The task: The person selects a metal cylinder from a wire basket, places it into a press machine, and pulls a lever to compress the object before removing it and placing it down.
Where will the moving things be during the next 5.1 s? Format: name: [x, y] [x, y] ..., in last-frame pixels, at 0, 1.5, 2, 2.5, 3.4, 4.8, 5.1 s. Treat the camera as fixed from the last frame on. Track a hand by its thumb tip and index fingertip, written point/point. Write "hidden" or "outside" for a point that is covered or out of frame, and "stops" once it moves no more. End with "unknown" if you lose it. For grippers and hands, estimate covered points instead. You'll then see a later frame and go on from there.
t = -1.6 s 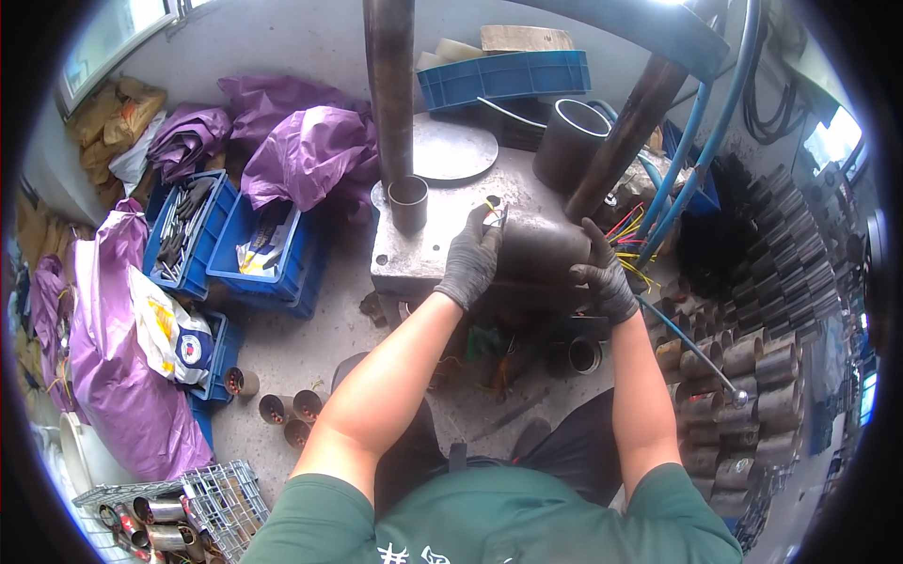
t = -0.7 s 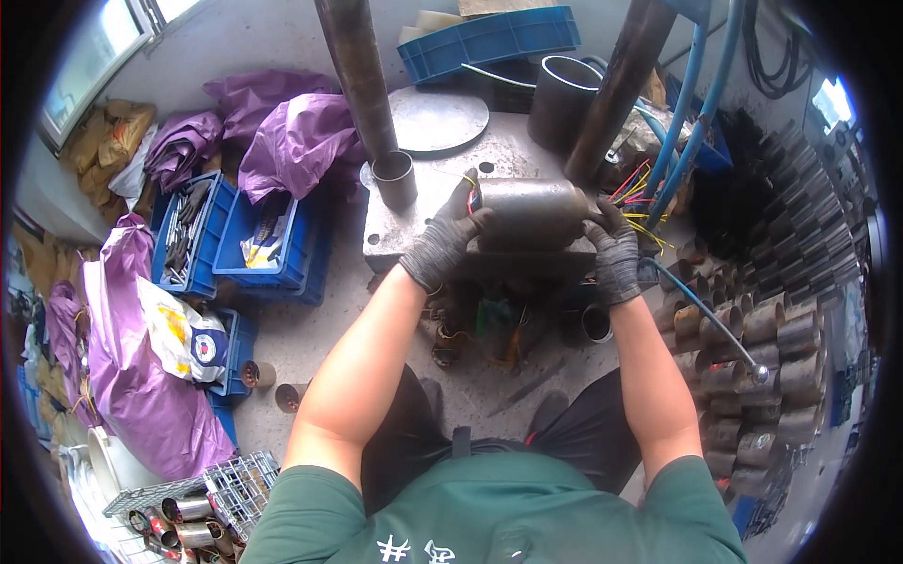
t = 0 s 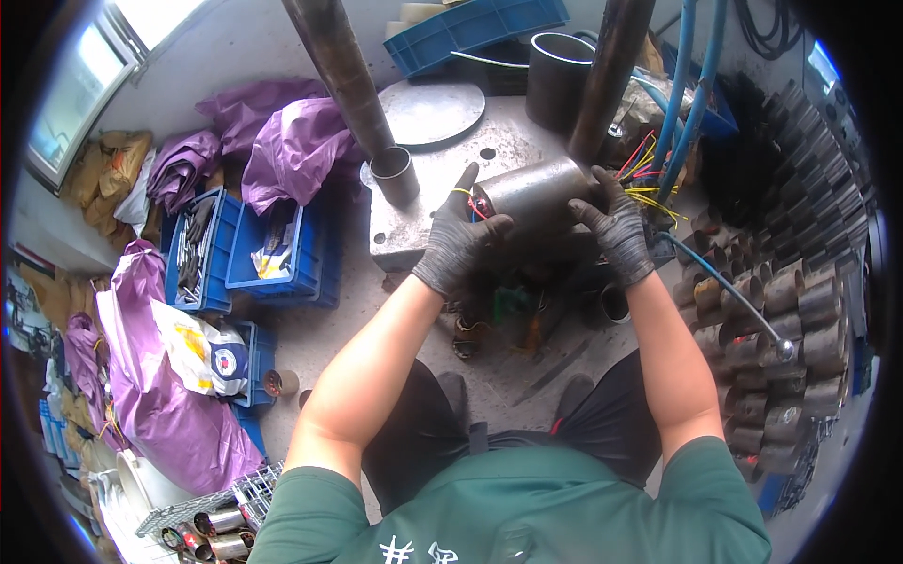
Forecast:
wide dark steel sleeve: [536, 196] [525, 110] stops
narrow thick-walled steel cylinder: hidden [493, 213] [522, 206] [596, 185] [561, 174] stops
motor stator with wires: [480, 204] [431, 209] [429, 178] [438, 229] [516, 304] [623, 546] [614, 542]
left hand: [508, 221]/[471, 169] [455, 212]/[433, 182] [458, 188]/[420, 146] [372, 200]/[428, 175] [514, 295]/[518, 237] [499, 326]/[493, 319] [489, 328]/[484, 323]
right hand: [571, 205]/[590, 173] [523, 217]/[512, 212] [558, 205]/[550, 199] [618, 179]/[615, 180] [541, 245]/[516, 280] [605, 557]/[606, 558] [600, 554]/[600, 554]

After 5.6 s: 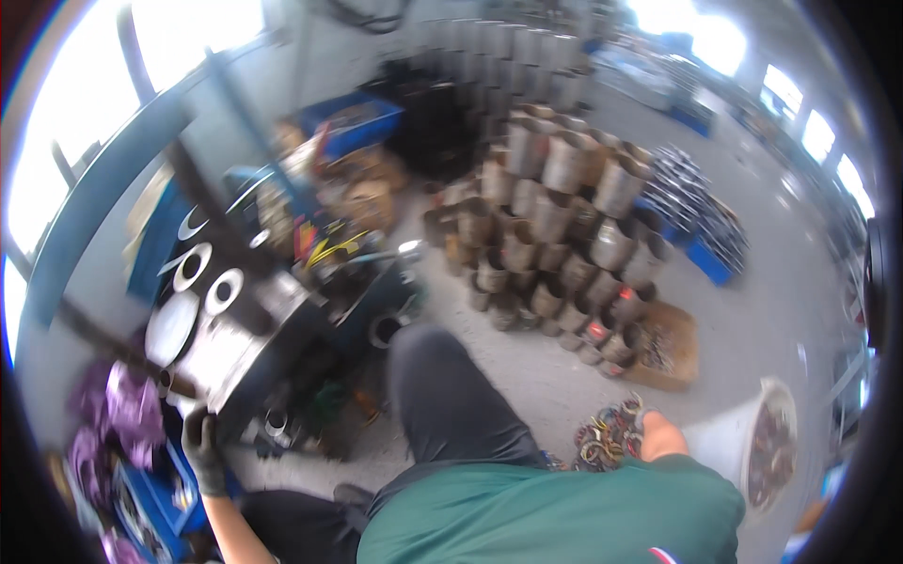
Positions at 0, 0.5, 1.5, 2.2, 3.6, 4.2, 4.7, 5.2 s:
shiny cylindrical motor casing: hidden outside [327, 558] outside [132, 309] [179, 256] [183, 251] [190, 252]
left hand: [211, 423]/[209, 414] [335, 563]/[331, 562] [344, 557]/outside outside [125, 333]/[131, 322] [161, 248]/[161, 260] [173, 238]/[170, 229] [182, 223]/[177, 226]
right hand: [631, 428]/[634, 425] [493, 328]/[493, 329] [381, 329]/[383, 331] [332, 367]/[325, 367] [315, 438]/[329, 424] [321, 432]/[323, 425] [326, 436]/[324, 429] [327, 438]/[331, 426]

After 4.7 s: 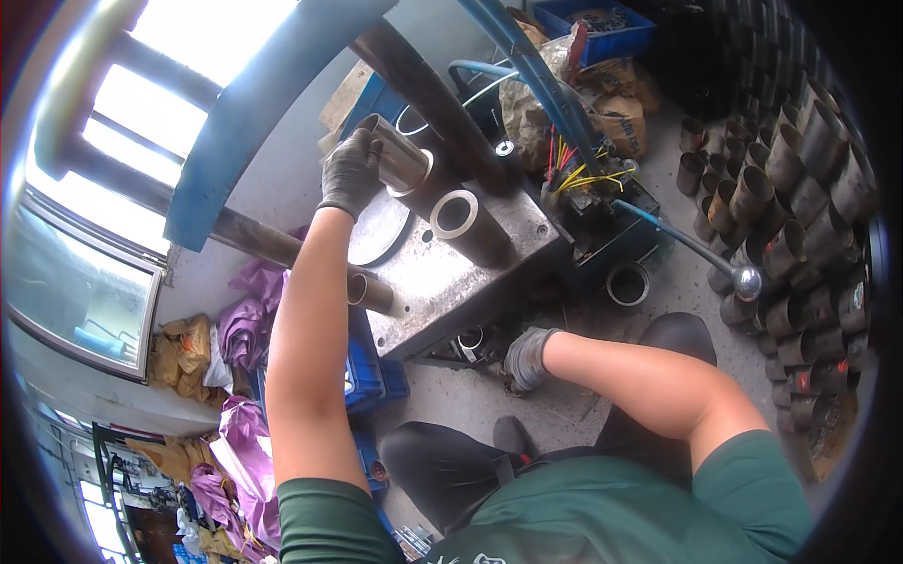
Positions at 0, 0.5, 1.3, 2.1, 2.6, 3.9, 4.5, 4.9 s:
narrow thick-walled steel cylinder: [470, 228] [470, 228] [470, 228] [470, 228] [470, 228] [439, 212] [367, 110] [354, 112]
shiny cylindrical motor casing: [392, 154] [401, 155] [401, 163] [378, 180] [364, 184] [370, 188] stops
left hand: [378, 142]/[373, 132] [390, 125]/[384, 127] [403, 138]/[387, 135] [375, 163]/[364, 162] [382, 206]/[358, 190] [548, 365]/[546, 346] [552, 354]/[549, 335] [550, 349]/[548, 330]
right hand: [520, 385]/[519, 373] [521, 390]/[528, 375] [534, 382]/[539, 368] [533, 387]/[537, 372] [526, 369]/[522, 356] [447, 232]/[464, 160] [359, 93]/[354, 73] [334, 104]/[342, 82]

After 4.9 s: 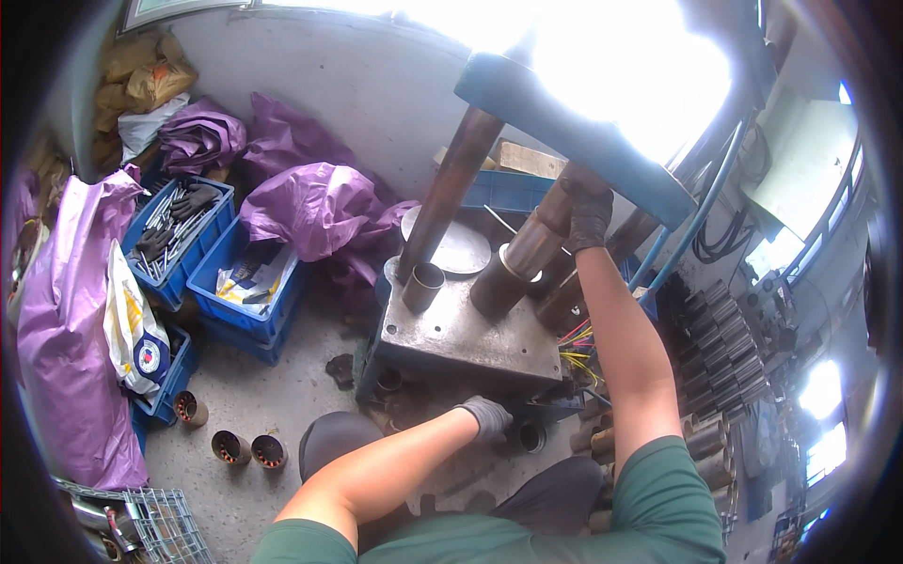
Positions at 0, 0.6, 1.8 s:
narrow thick-walled steel cylinder: [567, 200] [569, 217] [550, 209]
left hand: [499, 441]/[498, 427] [510, 433]/[508, 420] [411, 270]/[421, 262]
right hand: [564, 179]/[577, 176] [554, 222]/[571, 209] [647, 426]/[660, 413]

